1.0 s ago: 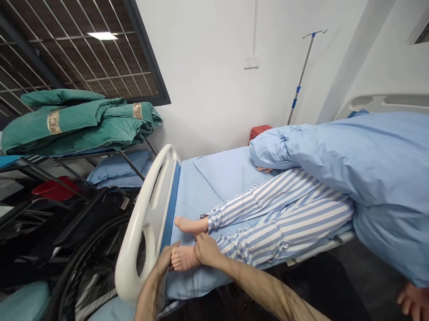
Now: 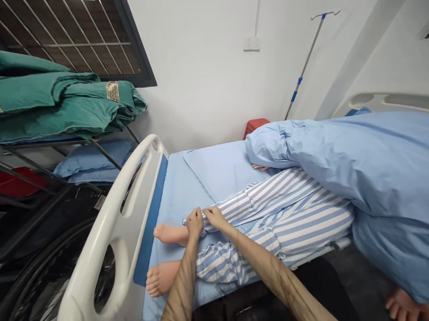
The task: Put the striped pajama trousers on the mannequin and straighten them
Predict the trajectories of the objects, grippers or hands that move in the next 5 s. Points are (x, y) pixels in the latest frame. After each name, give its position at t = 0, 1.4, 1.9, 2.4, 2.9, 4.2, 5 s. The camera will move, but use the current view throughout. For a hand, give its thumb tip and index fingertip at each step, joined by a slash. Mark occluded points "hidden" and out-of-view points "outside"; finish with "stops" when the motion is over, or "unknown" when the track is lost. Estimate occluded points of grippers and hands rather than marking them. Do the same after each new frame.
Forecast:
blue and white striped pajama trousers: (280, 219) (275, 222) (277, 222) (271, 222) (272, 223) (268, 223) (267, 223)
left hand: (198, 210)/(201, 217) (201, 205)/(205, 212) (201, 200)/(204, 209) (208, 202)/(212, 206) (208, 199)/(212, 207) (215, 186)/(219, 192) (221, 189)/(225, 194)
right hand: (203, 210)/(207, 218) (202, 197)/(201, 207) (206, 200)/(206, 208) (209, 196)/(207, 205) (213, 198)/(213, 203) (222, 190)/(222, 199) (226, 190)/(225, 196)

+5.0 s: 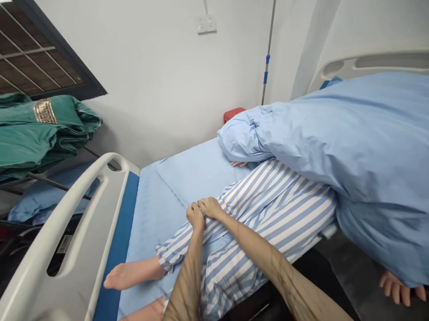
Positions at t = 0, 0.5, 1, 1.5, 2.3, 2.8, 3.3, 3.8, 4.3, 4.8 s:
left hand: (193, 204)/(198, 209) (205, 202)/(209, 207) (204, 200)/(207, 207) (209, 194)/(214, 201) unknown
right hand: (199, 203)/(201, 210) (205, 192)/(209, 200) (209, 198)/(213, 205) (211, 190)/(215, 199) (217, 183)/(222, 192) (217, 184)/(224, 191) (227, 175)/(231, 185) (228, 171)/(231, 181) (234, 172)/(235, 181) (233, 166)/(238, 175)

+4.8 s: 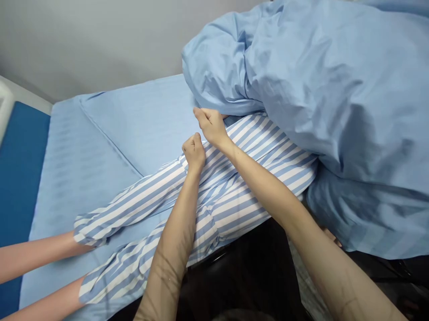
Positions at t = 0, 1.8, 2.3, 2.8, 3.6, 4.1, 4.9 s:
blue and white striped pajama trousers: (207, 196) (209, 193) (213, 190) (218, 187) (220, 187) (214, 191) (209, 197)
left hand: (196, 133)/(196, 148) (215, 122)/(219, 132) (218, 112)/(221, 127) (225, 120)/(229, 128) (135, 144)/(139, 158) (102, 183)/(106, 195) (100, 191)/(103, 206)

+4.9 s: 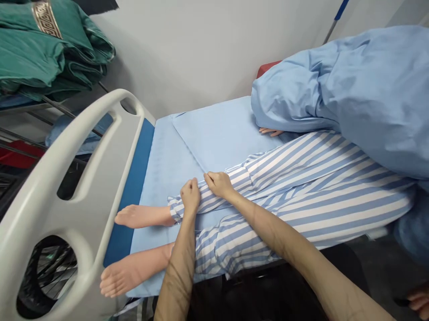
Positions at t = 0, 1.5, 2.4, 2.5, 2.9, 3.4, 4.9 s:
left hand: (193, 177)/(194, 188) (202, 170)/(203, 181) (210, 162)/(210, 173) (212, 163)/(212, 174) (211, 162)/(210, 173) (222, 157)/(224, 167) (235, 151)/(237, 161)
right hand: (204, 174)/(207, 183) (203, 164)/(205, 176) (216, 159)/(220, 171) (215, 159)/(219, 170) (219, 157)/(226, 168) (226, 155)/(230, 164) (245, 145)/(252, 158)

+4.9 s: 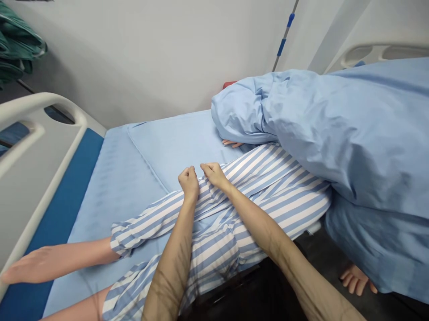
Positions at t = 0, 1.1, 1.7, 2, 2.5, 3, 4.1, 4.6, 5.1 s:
blue and white striped pajama trousers: (227, 214) (227, 214) (226, 214) (226, 214) (226, 214) (226, 213) (236, 204) (240, 204) (234, 204)
left hand: (193, 167)/(195, 177) (201, 158)/(204, 170) (206, 157)/(210, 168) (207, 157)/(211, 168) (207, 154)/(212, 163) (212, 155)/(214, 165) (230, 153)/(232, 162) (236, 148)/(239, 155) (238, 151)/(240, 159)
right hand: (200, 161)/(208, 173) (212, 156)/(217, 168) (212, 148)/(217, 160) (218, 148)/(223, 162) (220, 148)/(224, 161) (227, 143)/(232, 156) (238, 140)/(241, 152) stops

